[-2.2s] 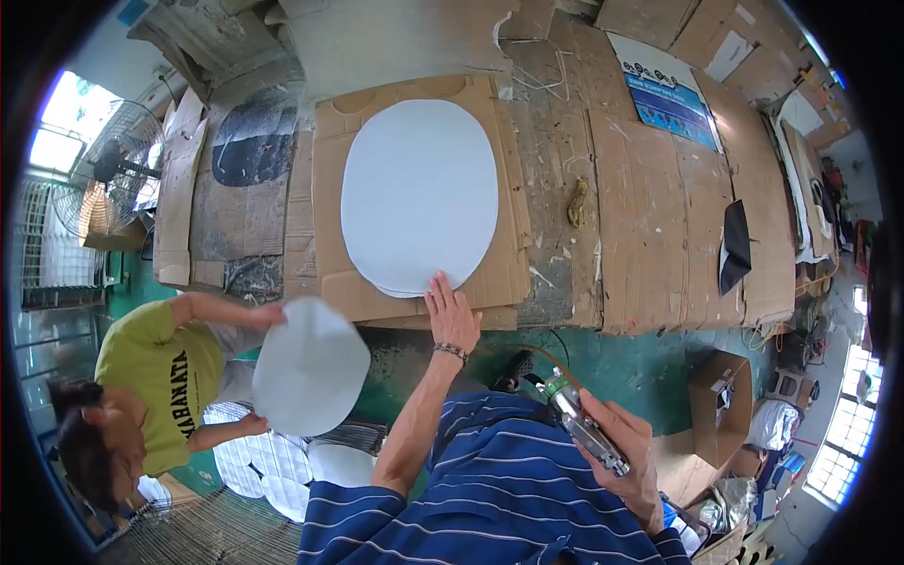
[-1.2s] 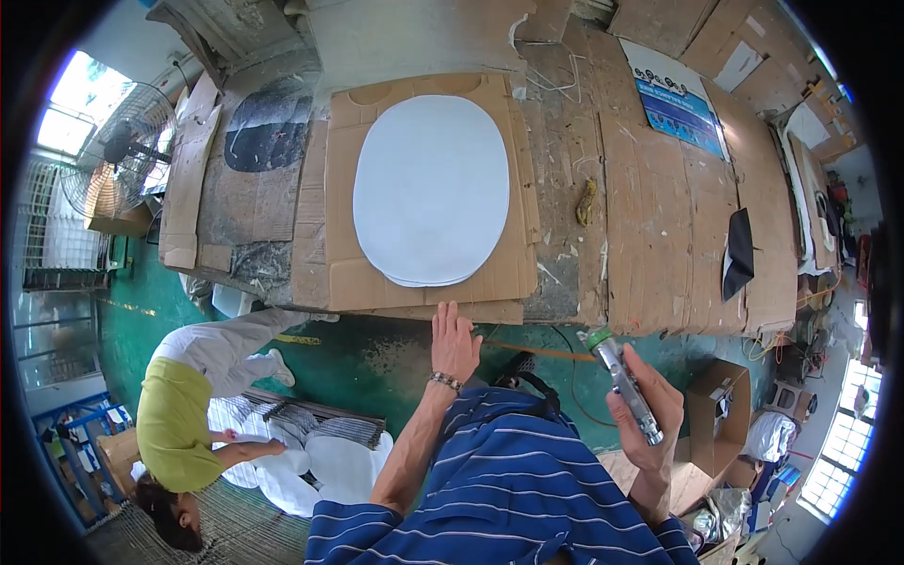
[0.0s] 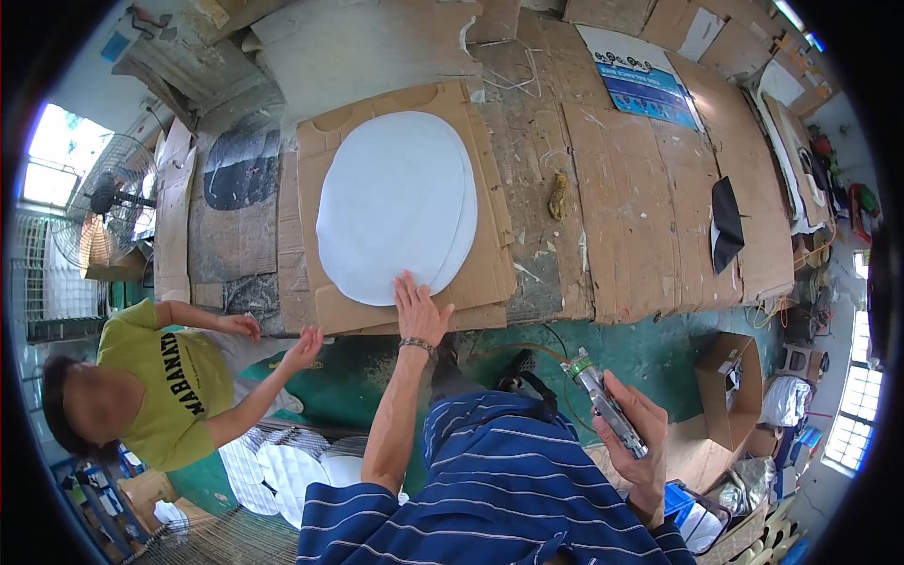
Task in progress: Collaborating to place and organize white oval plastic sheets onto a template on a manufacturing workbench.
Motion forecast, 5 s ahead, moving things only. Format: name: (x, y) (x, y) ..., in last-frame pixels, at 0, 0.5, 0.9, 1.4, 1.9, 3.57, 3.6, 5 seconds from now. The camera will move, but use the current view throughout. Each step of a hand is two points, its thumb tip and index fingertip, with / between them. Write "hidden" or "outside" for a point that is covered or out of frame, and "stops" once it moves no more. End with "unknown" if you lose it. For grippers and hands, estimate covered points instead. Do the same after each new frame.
silver spray gun with green collar: (606, 404) (595, 407) (590, 409) (579, 400) (574, 394) (624, 413) (624, 412) (591, 388)
right hand: (595, 418)/(607, 373) (587, 423)/(596, 375) (582, 427)/(591, 378) (567, 421)/(574, 367) (562, 413)/(569, 360) (611, 429)/(624, 383) (610, 429)/(624, 383) (581, 406)/(590, 354)

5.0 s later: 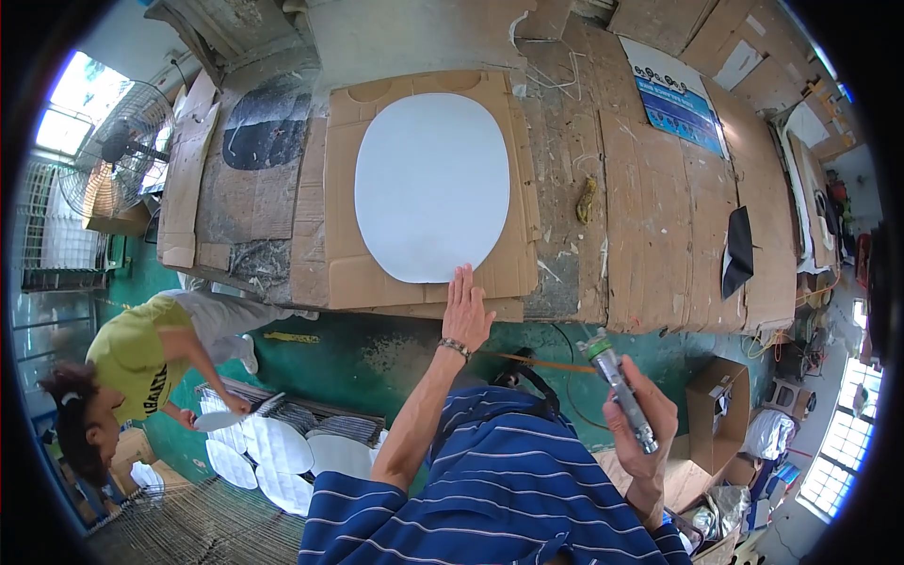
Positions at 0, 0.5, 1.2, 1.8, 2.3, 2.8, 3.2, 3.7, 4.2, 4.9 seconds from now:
silver spray gun with green collar: (620, 391) (592, 420) (623, 401) (637, 416) (630, 411) (619, 412) (608, 414) (575, 424) (635, 403) (647, 384)
left hand: (491, 313)/(480, 296) (472, 358)/(466, 354) (479, 351)/(472, 347) (492, 334)/(486, 325) (459, 293)/(422, 262) (440, 299)/(402, 268) (501, 315)/(482, 273) (503, 317)/(487, 280) (496, 313)/(485, 285) (479, 349)/(473, 334)
right hand: (607, 408)/(624, 358) (595, 438)/(594, 385) (609, 417)/(626, 371) (622, 431)/(635, 387) (618, 420)/(636, 377) (608, 422)/(624, 379) (598, 429)/(612, 384) (567, 439)/(579, 390) (620, 418)/(639, 372) (632, 395)/(651, 347)

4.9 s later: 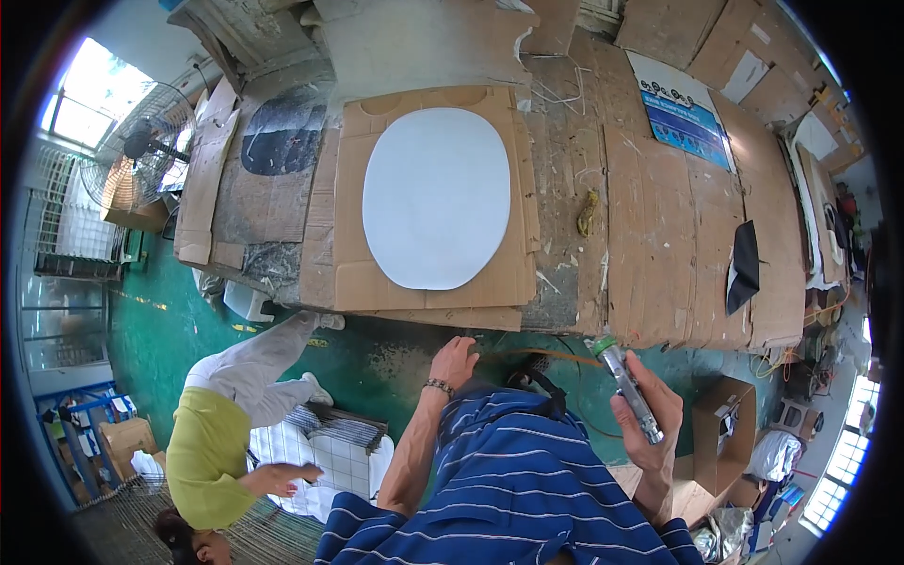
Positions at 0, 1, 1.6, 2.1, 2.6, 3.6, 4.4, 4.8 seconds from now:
silver spray gun with green collar: (627, 388) (636, 411) (615, 406) (593, 392) (585, 412) (642, 412) (584, 420) (596, 391)
left hand: (476, 356)/(471, 342) (508, 295)/(505, 270) (511, 303)/(501, 271) (479, 317)/(469, 302) (477, 319)/(466, 305) (496, 342)/(490, 331) (481, 321)/(474, 310) (480, 324)/(473, 317)
right hand: (614, 400)/(630, 351) (626, 422)/(640, 379) (605, 421)/(619, 376) (583, 413)/(592, 360) (588, 433)/(590, 382) (626, 422)/(645, 379) (593, 444)/(584, 386) (582, 409)/(592, 357)

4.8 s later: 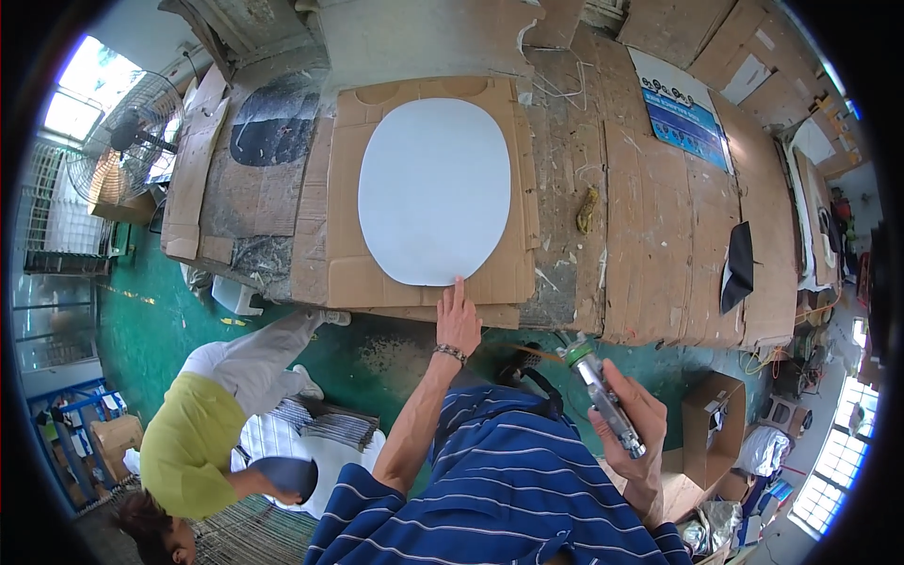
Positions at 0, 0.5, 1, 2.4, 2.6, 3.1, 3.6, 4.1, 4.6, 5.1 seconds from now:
silver spray gun with green collar: (605, 398) (598, 427) (602, 424) (590, 420) (611, 399) (593, 430) (621, 417) (632, 418) (636, 415) (617, 416)
left hand: (477, 321)/(470, 314) (484, 342)/(478, 335) (482, 337)/(477, 329) (489, 312)/(471, 290) (489, 312)/(472, 291) (487, 345)/(479, 334) (481, 334)/(473, 327) (488, 321)/(482, 314) (480, 304)/(459, 280) (471, 317)/(449, 293)
right hand: (589, 415)/(602, 365) (594, 448)/(599, 397) (596, 441)/(604, 395) (587, 437)/(591, 387) (597, 416)/(613, 365) (599, 449)/(595, 395) (616, 425)/(631, 381) (618, 434)/(634, 386) (624, 425)/(640, 382) (610, 432)/(621, 385)

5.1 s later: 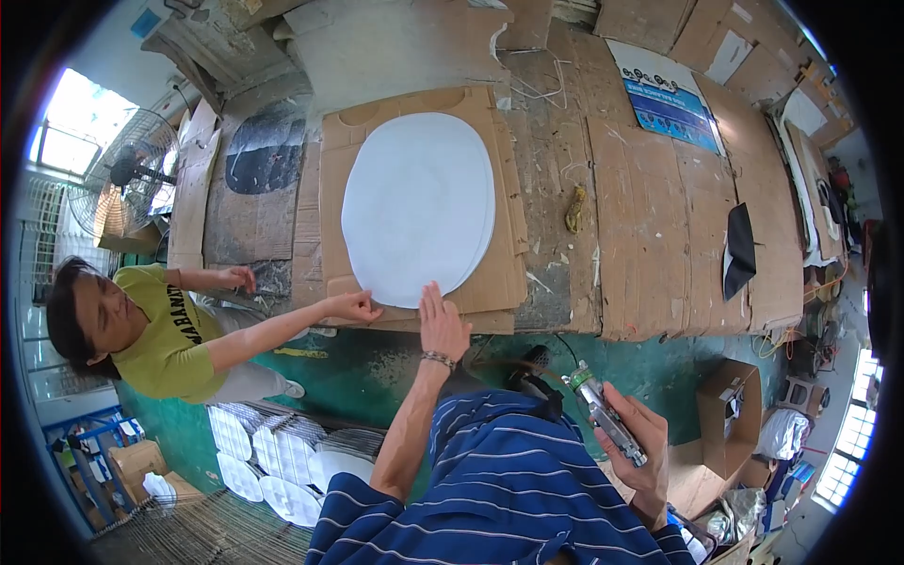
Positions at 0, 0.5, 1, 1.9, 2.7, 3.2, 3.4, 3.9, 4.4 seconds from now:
silver spray gun with green collar: (605, 417) (592, 421) (598, 399) (607, 401) (608, 433) (618, 415) (609, 415) (577, 412) (609, 419)
left hand: (467, 326)/(443, 304) (480, 323)/(463, 307) (471, 329)/(457, 313) (472, 355)/(459, 337) (480, 333)/(471, 325) (486, 304)/(467, 286) (471, 315)/(445, 298) (480, 323)/(461, 304) (478, 338)/(463, 321)
right hand: (599, 433)/(606, 385) (589, 437)/(593, 387) (583, 410)/(597, 362) (596, 415)/(609, 371) (604, 451)/(608, 404) (606, 427)/(622, 383) (596, 427)/(612, 383) (574, 427)/(577, 378) (600, 430)/(614, 383)

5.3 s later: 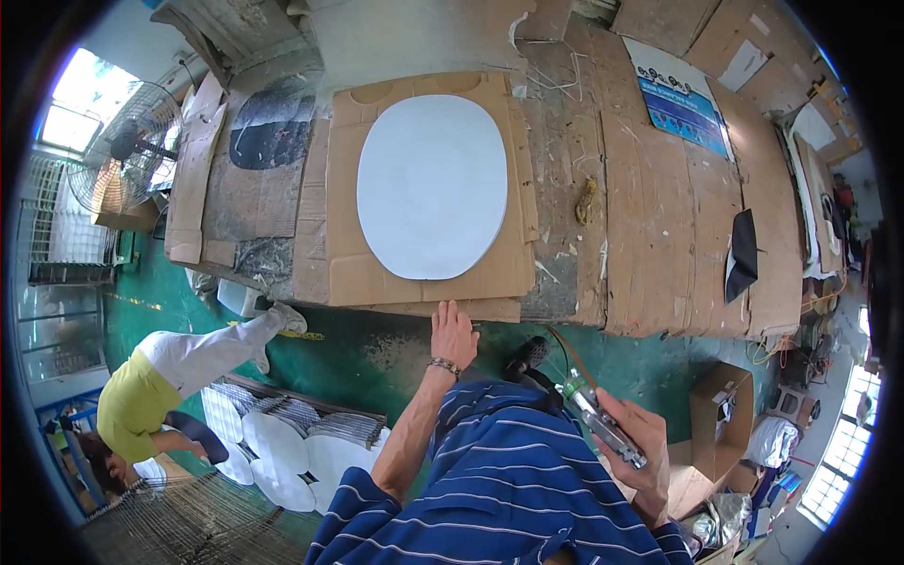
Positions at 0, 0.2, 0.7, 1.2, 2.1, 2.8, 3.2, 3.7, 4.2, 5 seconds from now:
silver spray gun with green collar: (600, 421) (618, 413) (633, 417) (614, 414) (579, 424) (585, 435) (591, 401) (590, 430) (620, 388) (633, 416)
white oval plastic sheet: (432, 186) (432, 186) (432, 186) (422, 188) (418, 185) (289, 271) (289, 271) (289, 271) (289, 271) hidden
left hand: (476, 335)/(463, 319) (480, 335)/(468, 317) (487, 316)/(477, 297) (444, 293)/(407, 262) (483, 293)/(456, 253) (483, 316)/(468, 294) (479, 317)/(470, 304) (470, 342)/(463, 334) (478, 341)/(470, 333) (466, 287)/(433, 258)
right hand: (599, 437)/(605, 388) (613, 428)/(626, 378) (618, 432)/(633, 388) (602, 429)/(615, 383) (569, 441)/(585, 389) (575, 448)/(588, 400) (573, 419)/(589, 369) (587, 446)/(589, 396) (606, 401)/(622, 351) (616, 431)/(636, 382)

